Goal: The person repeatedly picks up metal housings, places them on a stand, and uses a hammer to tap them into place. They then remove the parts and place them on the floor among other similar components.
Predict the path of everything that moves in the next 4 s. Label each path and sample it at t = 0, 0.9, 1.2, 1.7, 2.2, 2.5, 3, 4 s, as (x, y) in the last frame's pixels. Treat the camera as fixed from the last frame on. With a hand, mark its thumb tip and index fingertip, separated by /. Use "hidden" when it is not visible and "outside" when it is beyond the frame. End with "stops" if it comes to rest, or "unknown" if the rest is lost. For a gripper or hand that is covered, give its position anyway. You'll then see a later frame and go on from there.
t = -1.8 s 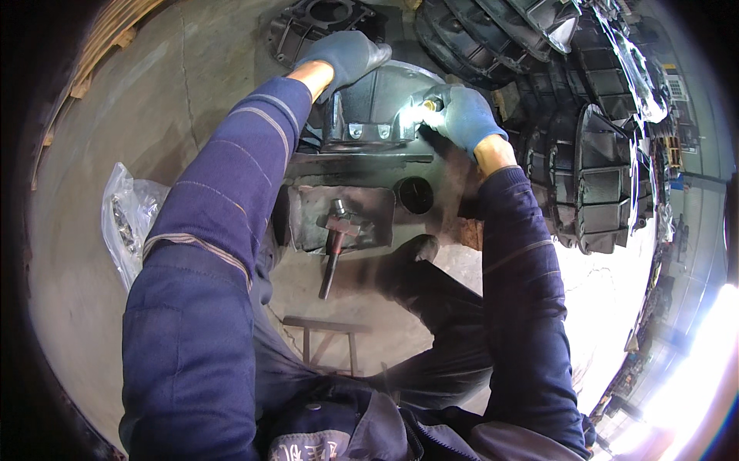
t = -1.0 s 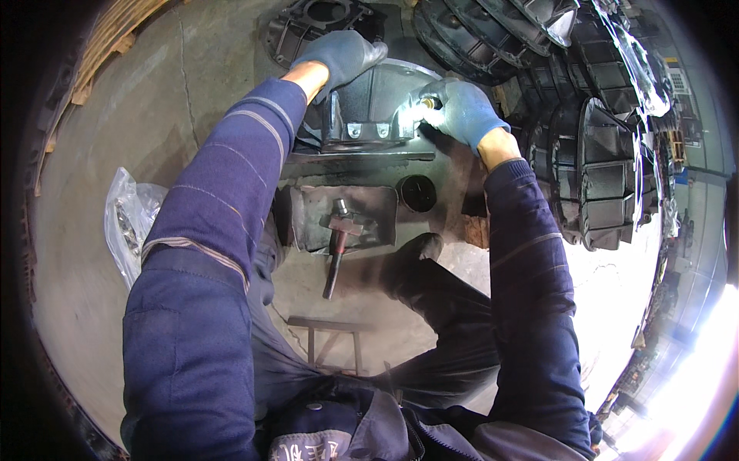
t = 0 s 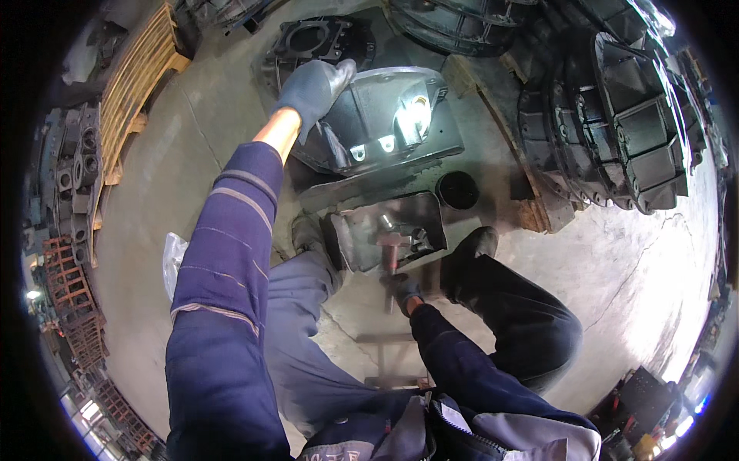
gray metal bell housing: (375, 115) (379, 115) (376, 115) (374, 114) (365, 117) (369, 135) (365, 140) (378, 115)
red-handled hammer: (391, 256) (489, 149) (441, 117) (436, 117) (443, 111) (403, 232) (380, 264) (380, 264)
cylindrical steel driver punch: (387, 220) (387, 220) (387, 220) (387, 220) (387, 220) hidden hidden (436, 181)
left hand: (353, 64)/(334, 86) (357, 62)/(341, 78) (357, 63)/(342, 77) (358, 63)/(343, 75) (360, 59)/(343, 71) (353, 56)/(336, 69) (353, 58)/(338, 74) (354, 64)/(339, 82)
right hand: (382, 277)/(385, 280) (482, 201)/(484, 194) (464, 163)/(486, 149) (460, 158)/(482, 148) (461, 161)/(482, 152) (402, 261)/(405, 258) (392, 236)/(402, 239) (436, 183)/(432, 173)

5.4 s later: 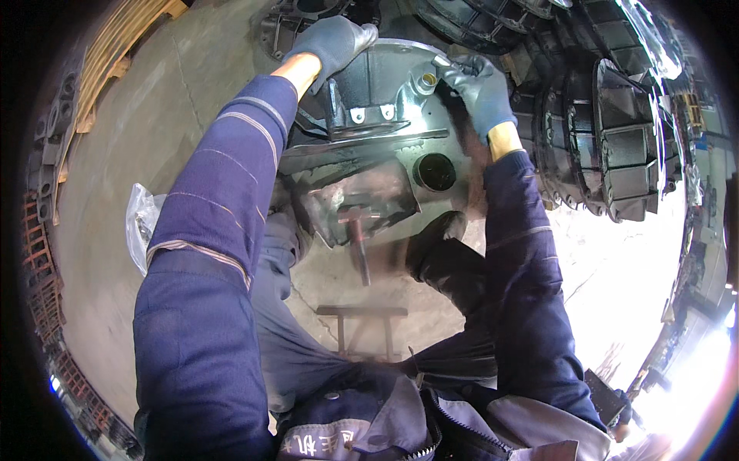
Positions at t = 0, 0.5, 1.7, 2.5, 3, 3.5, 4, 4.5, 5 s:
red-handled hammer: (357, 234) (357, 234) (412, 191) hidden (649, 37) (607, 29) (537, 23) (511, 48) (484, 67)
cylindrical steel driver punch: (446, 65) (433, 75) (441, 91) stops
right hand: (443, 72)/(450, 61) (434, 76)/(431, 56) (404, 221)/(404, 225) (611, 83)/(608, 92) (586, 78)/(587, 81) (574, 83)/(582, 72) (542, 92)/(549, 86) (523, 111)/(539, 107) (509, 123)/(518, 115)

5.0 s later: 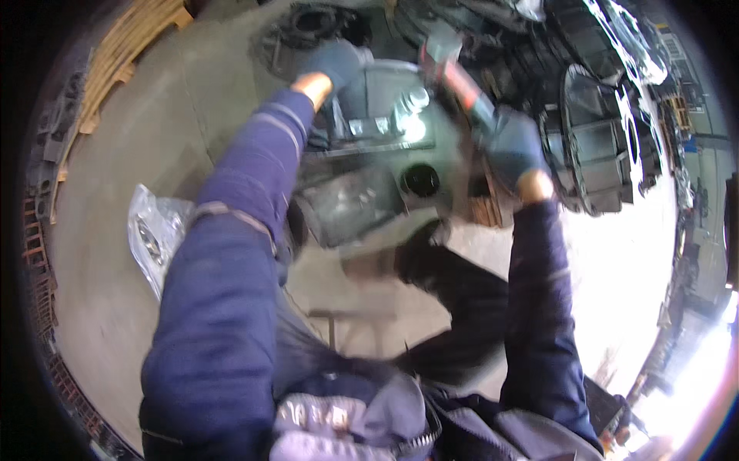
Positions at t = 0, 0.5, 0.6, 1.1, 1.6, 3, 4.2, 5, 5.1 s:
gray metal bell housing: (373, 101) (372, 101) (373, 100) (373, 101) (375, 103) (377, 103) (368, 109) (426, 141) (435, 134)
red-handled hammer: (456, 78) (447, 99) (476, 62) (452, 89) (447, 116) (365, 225) hidden hidden hidden
cylindrical steel driver punch: (416, 100) (416, 100) (416, 100) (416, 100) (416, 100) (433, 136) hidden hidden hidden
left hand: (367, 46)/(351, 57) (372, 53)/(354, 63) (371, 59)/(353, 67) (370, 52)/(353, 58) (372, 58)/(355, 63) (364, 54)/(347, 62) (371, 78)/(360, 88) (392, 114)/(370, 141) (400, 115)/(371, 154)
right hand: (482, 128)/(492, 121) (471, 146)/(478, 141) (498, 121)/(508, 117) (475, 134)/(483, 125) (448, 169)/(456, 168) (425, 138)/(432, 136) (407, 155)/(388, 143) (448, 203)/(448, 207) (460, 205)/(456, 211)

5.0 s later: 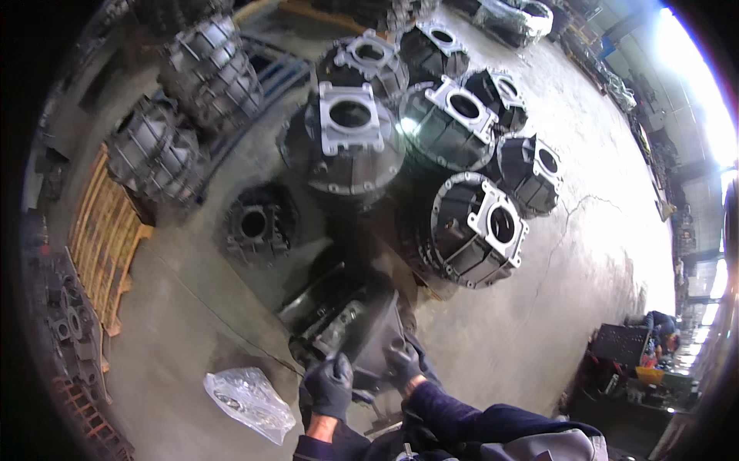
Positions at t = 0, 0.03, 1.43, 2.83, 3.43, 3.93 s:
gray metal bell housing: (360, 334) (362, 332) (554, 376) (627, 154) (581, 61) (530, 16)
left hand: (341, 356)/(339, 361) (344, 360)/(342, 370) (584, 365)/(570, 375) (647, 136)/(638, 139) (591, 51)/(587, 56) (537, 10)/(536, 18)
right hand: (385, 346)/(388, 343) (389, 348)/(391, 345) (557, 381)/(555, 374) (631, 170)/(624, 168) (581, 71)/(576, 65) (531, 23)/(523, 23)

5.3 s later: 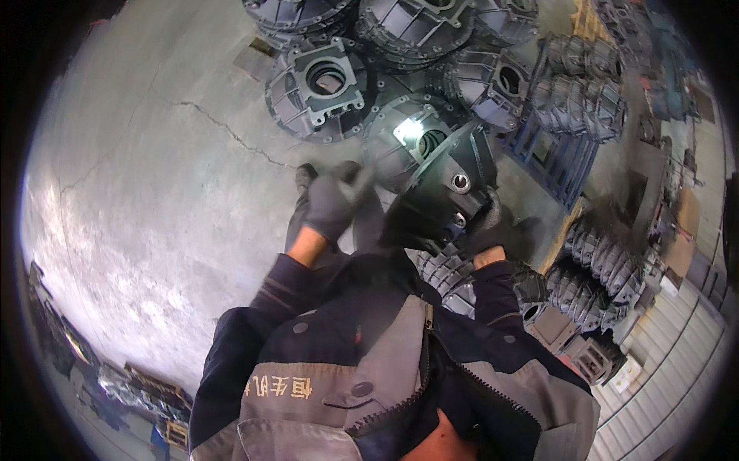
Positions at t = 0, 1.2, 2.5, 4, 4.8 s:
gray metal bell housing: (445, 190) (424, 146) stops
left hand: (371, 172)/(363, 173) (292, 241)/(285, 254) (283, 277)/(280, 282) (368, 177)/(385, 173) (368, 181)/(384, 180)
right hand: (488, 185)/(471, 177) (432, 180)/(436, 166) (443, 211)/(456, 202) (431, 142)/(437, 142) (434, 167)/(436, 166)

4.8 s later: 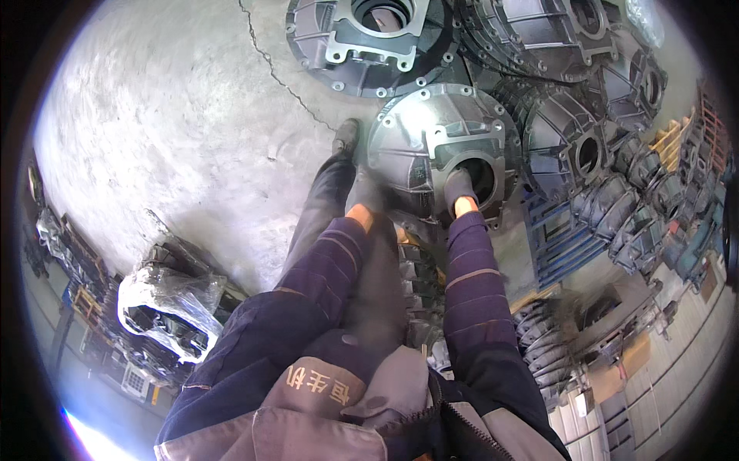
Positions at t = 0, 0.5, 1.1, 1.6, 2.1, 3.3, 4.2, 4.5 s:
left hand: (361, 164)/(381, 169) (357, 159)/(376, 170) (261, 117)/(263, 131) (168, 226)/(169, 228) (88, 73)/(92, 82) unknown
right hand: (444, 186)/(447, 185) (450, 163)/(453, 165) (475, 183)/(477, 180) (390, 115)/(399, 116) outside outside unknown

